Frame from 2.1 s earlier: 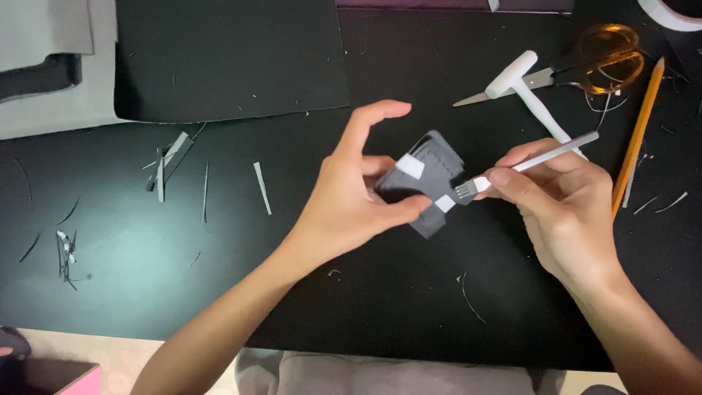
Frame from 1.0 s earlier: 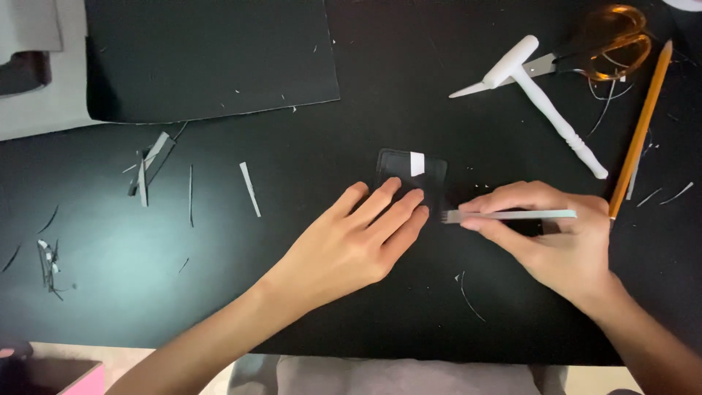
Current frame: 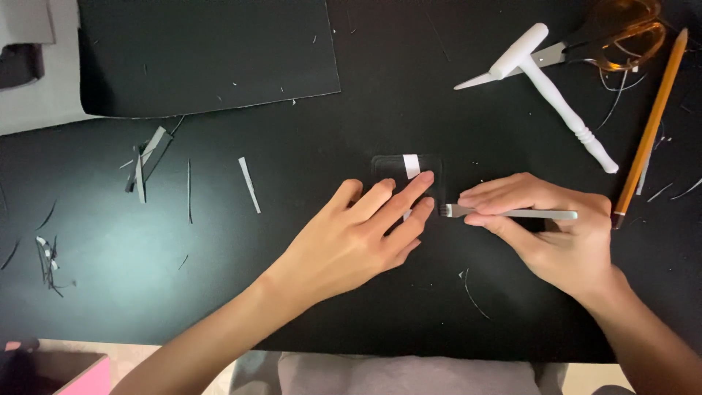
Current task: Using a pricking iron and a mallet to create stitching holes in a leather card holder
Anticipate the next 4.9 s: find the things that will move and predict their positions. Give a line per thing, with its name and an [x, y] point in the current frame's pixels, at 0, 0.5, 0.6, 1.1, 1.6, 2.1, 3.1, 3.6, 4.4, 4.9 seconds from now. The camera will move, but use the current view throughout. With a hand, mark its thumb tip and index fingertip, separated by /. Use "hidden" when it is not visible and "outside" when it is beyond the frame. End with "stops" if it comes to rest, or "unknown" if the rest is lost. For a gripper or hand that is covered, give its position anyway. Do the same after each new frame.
black leather card holder with white tape: [407, 184] [418, 168] [415, 150] [398, 153] [418, 181] stops
metal pricking iron: [511, 213] [546, 198] [548, 198] [554, 194] [579, 188] [535, 210] [521, 215] [521, 216] [519, 217] [510, 220]
left hand: [419, 229]/[422, 205] [399, 194]/[405, 185] [382, 170]/[391, 167] [365, 152]/[373, 140] [423, 209]/[424, 207] [438, 262]/[442, 223] [437, 221]/[437, 195] [438, 231]/[440, 195] [433, 231]/[441, 194] [433, 227]/[441, 194]
right hand: [466, 225]/[479, 212] [496, 206]/[519, 199] [500, 203]/[522, 196] [505, 194]/[524, 190] [526, 179]/[546, 182] [485, 220]/[505, 212] [474, 225]/[493, 214] [474, 227]/[493, 217] [473, 226]/[492, 217] [469, 224]/[485, 220]

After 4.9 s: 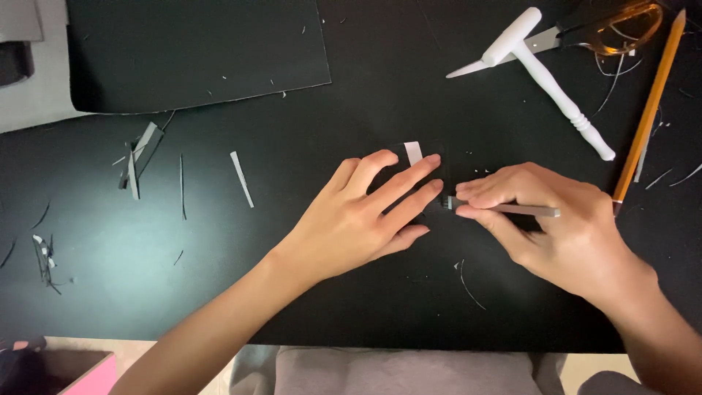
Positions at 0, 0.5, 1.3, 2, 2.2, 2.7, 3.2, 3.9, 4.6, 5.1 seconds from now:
black leather card holder with white tape: [411, 173] [411, 177] [411, 177] [413, 176] [424, 169] [437, 169] [443, 167] [443, 163] [444, 165] [450, 169]
metal pricking iron: [502, 207] [506, 210] [506, 206] [497, 207] [477, 202] [448, 181] [452, 169] [466, 188] [469, 189] [456, 166]
left hand: [427, 218]/[433, 183] [425, 231]/[430, 203] [424, 228]/[432, 203] [418, 212]/[428, 198] [417, 191]/[419, 194] [414, 204]/[411, 207] [420, 208]/[423, 204] [417, 208]/[410, 207] [426, 212]/[404, 214] [415, 214]/[414, 213]
right hand: [461, 213]/[477, 209] [467, 215]/[474, 208] [469, 213]/[476, 206] [464, 211]/[471, 208] [449, 213]/[456, 205] [437, 216]/[436, 200] [440, 207]/[442, 192] [441, 213]/[447, 199] [440, 213]/[453, 200] [433, 201]/[448, 192]

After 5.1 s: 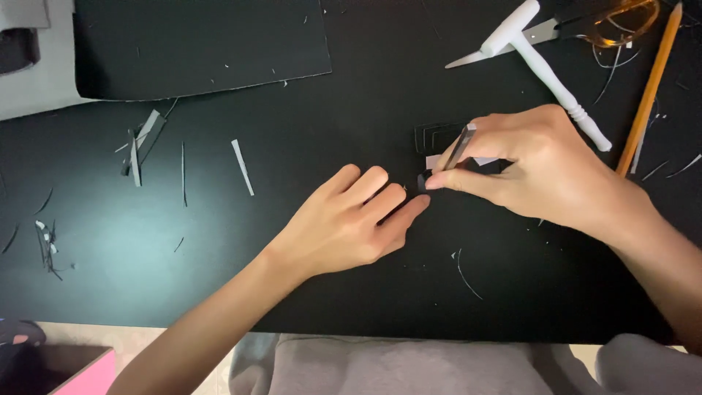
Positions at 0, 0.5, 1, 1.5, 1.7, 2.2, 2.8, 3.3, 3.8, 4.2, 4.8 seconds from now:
black leather card holder with white tape: [450, 156] [452, 154] [452, 151] [450, 146] [450, 146] [450, 146] [455, 154] [453, 155] [459, 159] [465, 164] [465, 164]
metal pricking iron: [455, 154] [463, 148] [464, 166] [451, 176] [461, 174] [467, 180] [473, 173] [461, 181] stops
white mallet: [543, 70] [543, 70] [543, 70] [543, 70] [543, 70] [543, 70] [543, 70] [543, 70] [543, 70] [538, 71] [564, 106]
left hand: [415, 202]/[414, 201] [409, 209]/[422, 196] [410, 217]/[419, 196] [423, 192]/[425, 177] [463, 174]/[468, 168] [449, 188]/[456, 179] [414, 210]/[419, 200] [411, 212]/[419, 198] [466, 190]/[462, 183] [460, 189]/[458, 183] [459, 189]/[454, 187]
right hand: [432, 188]/[447, 180] [432, 185]/[448, 170] [433, 189]/[456, 183] [432, 191]/[441, 188] [439, 193]/[452, 177] [446, 195]/[449, 182] [446, 192]/[448, 183] [444, 197]/[451, 194] [446, 193]/[452, 186] [555, 117]/[579, 96] [555, 165]/[547, 158]

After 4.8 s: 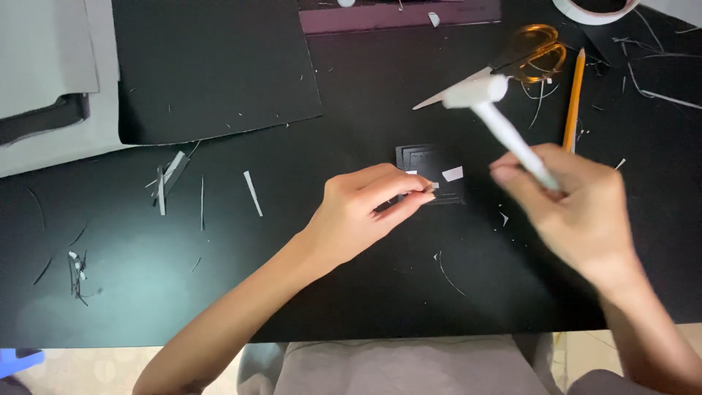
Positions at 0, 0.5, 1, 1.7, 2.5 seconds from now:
black leather card holder with white tape: [430, 172] [430, 172] [424, 180] [415, 172] [415, 172]
metal pricking iron: [430, 187] [430, 187] [435, 189] [425, 189] [416, 163]
white mallet: [502, 129] [452, 164] [461, 163] [425, 169] [492, 163]
left hand: [427, 195]/[422, 192] [423, 203]/[418, 189] [387, 192]/[409, 190] [425, 201]/[420, 193] [415, 181]/[417, 172]
right hand: [502, 173]/[496, 169] [431, 193]/[431, 181] [438, 194]/[441, 181] [431, 201]/[432, 175] [542, 224]/[551, 236]

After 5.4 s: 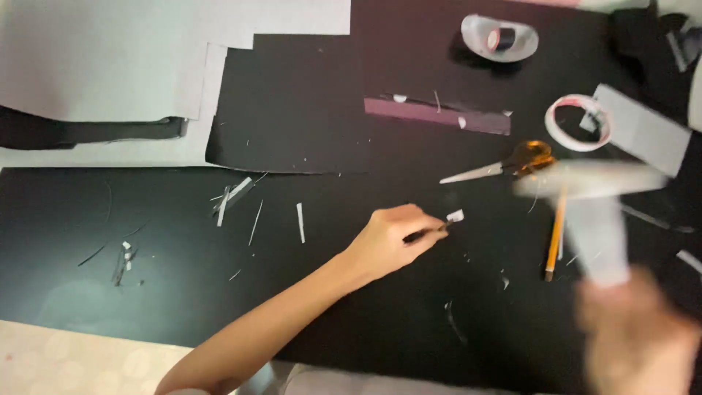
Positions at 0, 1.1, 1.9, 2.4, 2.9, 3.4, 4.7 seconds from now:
metal pricking iron: [441, 226] [449, 222] [460, 210] [447, 211] [442, 214] stops
white mallet: [592, 219] [492, 172] stops
left hand: [443, 231]/[442, 227] [420, 244]/[420, 243] [412, 250]/[419, 243] [413, 254]/[417, 246] stops
right hand: [572, 290]/[565, 281] [436, 229]/[435, 230] [441, 220]/[438, 218] [437, 223]/[437, 227] [437, 226]/[437, 229] [437, 228]/[436, 229] [436, 229]/[439, 236]

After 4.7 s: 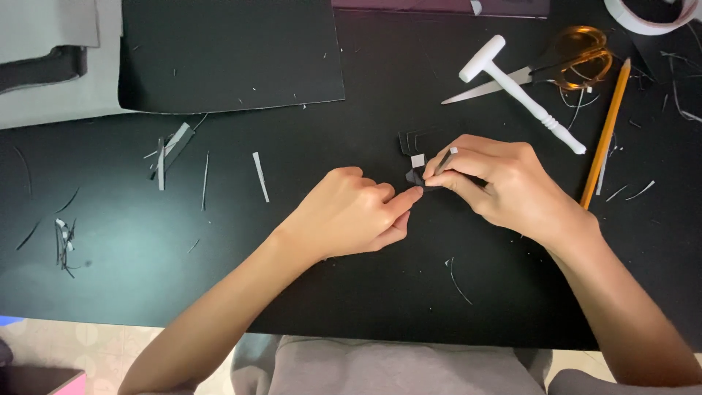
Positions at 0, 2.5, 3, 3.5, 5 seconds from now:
metal pricking iron: [442, 163] [449, 156] [450, 163] [445, 165] [454, 177]
white mallet: [516, 91] hidden outside [506, 166] [579, 171]
left hand: [400, 203]/[402, 198] [447, 175]/[445, 168] [448, 177]/[445, 174] [447, 179]/[445, 175] [450, 182]/[450, 177]
right hand: [432, 179]/[435, 187] [591, 261]/[572, 245] [693, 207]/[700, 213] [568, 250]/[550, 241] [569, 248]/[573, 243]

